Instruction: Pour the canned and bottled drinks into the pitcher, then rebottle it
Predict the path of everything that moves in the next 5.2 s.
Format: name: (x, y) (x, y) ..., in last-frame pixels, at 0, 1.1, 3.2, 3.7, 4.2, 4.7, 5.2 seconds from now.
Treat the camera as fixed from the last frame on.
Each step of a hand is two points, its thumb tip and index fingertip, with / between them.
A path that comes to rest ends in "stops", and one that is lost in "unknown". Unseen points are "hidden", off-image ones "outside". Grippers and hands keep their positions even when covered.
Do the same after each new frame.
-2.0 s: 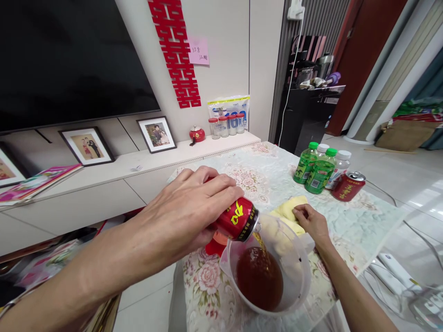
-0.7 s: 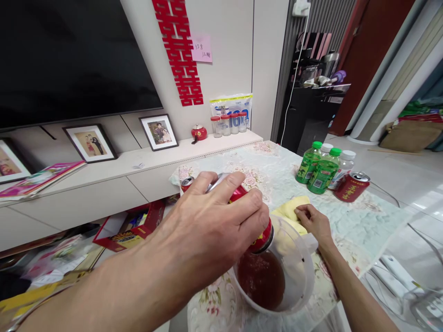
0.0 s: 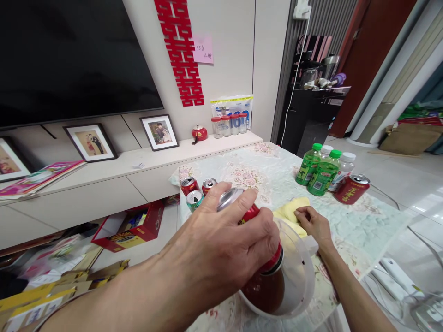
red drink can: (255, 231) (238, 195) (204, 179) stops
red drink can: (352, 189) (352, 189) (352, 189) (352, 187) (348, 197) (308, 194) (284, 208)
left hand: (257, 233)/(275, 227) (240, 207)/(229, 181) (202, 244)/(193, 228) unknown
right hand: (294, 209)/(298, 213) (242, 205)/(233, 163) (334, 195)/(338, 197) (352, 182)/(353, 179) (337, 197)/(345, 193) (304, 206)/(301, 176) (301, 207)/(279, 185)

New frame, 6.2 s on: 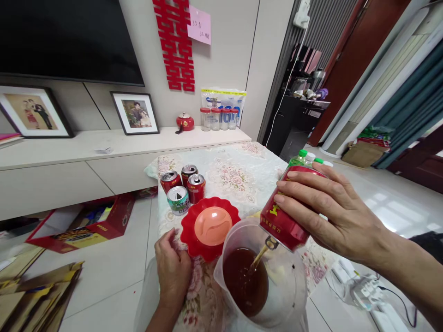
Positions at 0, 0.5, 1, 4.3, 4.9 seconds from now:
red drink can: (291, 210) (288, 219) (277, 230) (210, 182) (210, 182)
green tea bottle: (315, 166) (315, 166) (315, 166) (298, 178) (228, 179)
green bottle cap: (318, 160) (318, 160) (318, 160) (312, 159) (244, 150)
left hand: (180, 248)/(174, 230) (179, 249)/(173, 230) (180, 248)/(174, 230) (176, 244)/(167, 233) (235, 202)/(216, 166)
right hand: (297, 211)/(277, 201) (290, 229)/(263, 225) (282, 245)/(250, 241) (305, 161)/(308, 161) (227, 157)/(233, 154)

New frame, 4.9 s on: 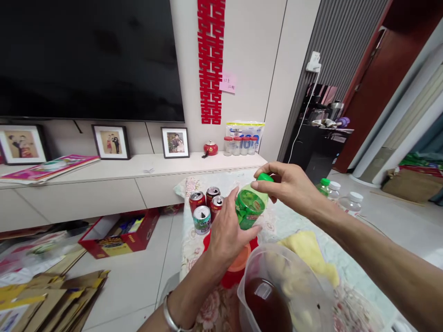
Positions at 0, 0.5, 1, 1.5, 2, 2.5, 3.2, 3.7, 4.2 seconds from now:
green tea bottle: (251, 203) (238, 221) (237, 226) (235, 229) (236, 231) (235, 232) (237, 234) (240, 234) (230, 240)
green bottle cap: (264, 179) (250, 196) (250, 205) (249, 212) (251, 216) (251, 215) (260, 219) (266, 220) (295, 234)
left hand: (255, 225)/(239, 190) (236, 234)/(234, 210) (233, 238)/(232, 216) (228, 244)/(230, 218) (231, 248)/(232, 221) (232, 248)/(233, 223) (236, 247)/(235, 224) (238, 248)/(236, 227) (206, 252)/(228, 222)
right hand: (251, 185)/(256, 182) (243, 197)/(250, 205) (246, 206)/(244, 201) (250, 219)/(240, 208) (251, 223)/(243, 215) (250, 220)/(251, 223) (260, 221)/(249, 217) (268, 219)/(254, 221) (292, 227)/(292, 226)

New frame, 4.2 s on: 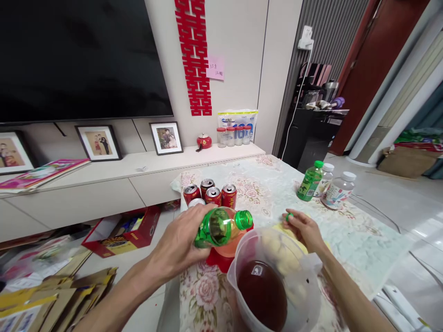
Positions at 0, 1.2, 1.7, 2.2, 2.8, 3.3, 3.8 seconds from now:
green tea bottle: (217, 228) (211, 225) (207, 222) (207, 221) (205, 217) (204, 215) (206, 213)
left hand: (199, 241)/(219, 211) (191, 216)/(221, 204) (193, 214)/(222, 203) (192, 213)/(225, 204) (192, 209)/(224, 202) (195, 208)/(224, 201) (197, 207)/(230, 204)
right hand: (287, 211)/(287, 210) (294, 214)/(291, 213) (297, 212)/(291, 213) (295, 214)/(291, 214) stops

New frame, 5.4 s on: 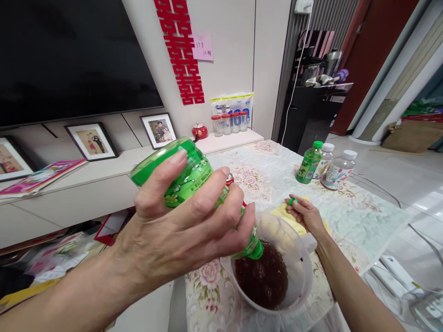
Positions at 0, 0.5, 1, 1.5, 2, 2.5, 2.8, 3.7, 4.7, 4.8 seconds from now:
green tea bottle: (195, 192) (200, 196) (217, 213) (222, 214) (224, 213) (224, 214) (225, 210) (214, 163) stops
green bottle cap: (291, 201) (291, 201) (292, 202) (250, 192) (240, 195) (236, 194) (233, 189) (215, 148) (212, 151) (212, 151)
left hand: (210, 212)/(251, 215) (209, 213)/(252, 214) (201, 223)/(215, 196) (220, 229)/(224, 203) (211, 228)/(220, 202) (224, 225)/(222, 204) (223, 222)/(220, 198) (199, 241)/(192, 229) unknown
right hand: (292, 199)/(290, 197) (292, 199)/(290, 196) (292, 199)/(290, 198) (253, 198)/(244, 188) (236, 197)/(242, 197) (237, 197)/(236, 196) (227, 193)/(229, 191) (211, 155)/(215, 150) (305, 148)/(310, 145) (303, 148)/(308, 147)

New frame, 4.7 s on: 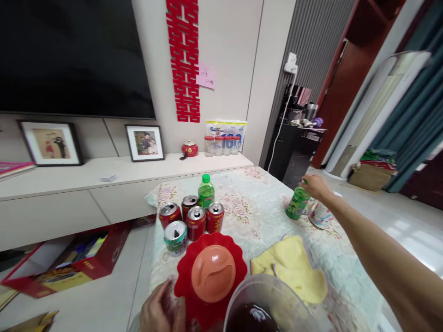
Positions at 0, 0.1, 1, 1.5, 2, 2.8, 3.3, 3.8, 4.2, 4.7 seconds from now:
green tea bottle: (298, 201) (298, 201) (174, 285) (189, 295) (200, 299) (197, 311) (198, 315) (200, 309) stops
green bottle cap: (305, 182) (304, 182) (194, 241) (195, 274) (221, 277) (235, 301) (242, 307) (250, 303) (254, 311) (284, 297)
right hand: (297, 184)/(301, 181) (295, 183)/(299, 183) (183, 248)/(191, 245) (185, 285)/(220, 286) (207, 283)/(239, 290) (237, 315)/(240, 313) (238, 314)/(257, 329) (246, 314)/(243, 330) outside/(232, 291) (282, 296)/(267, 289)

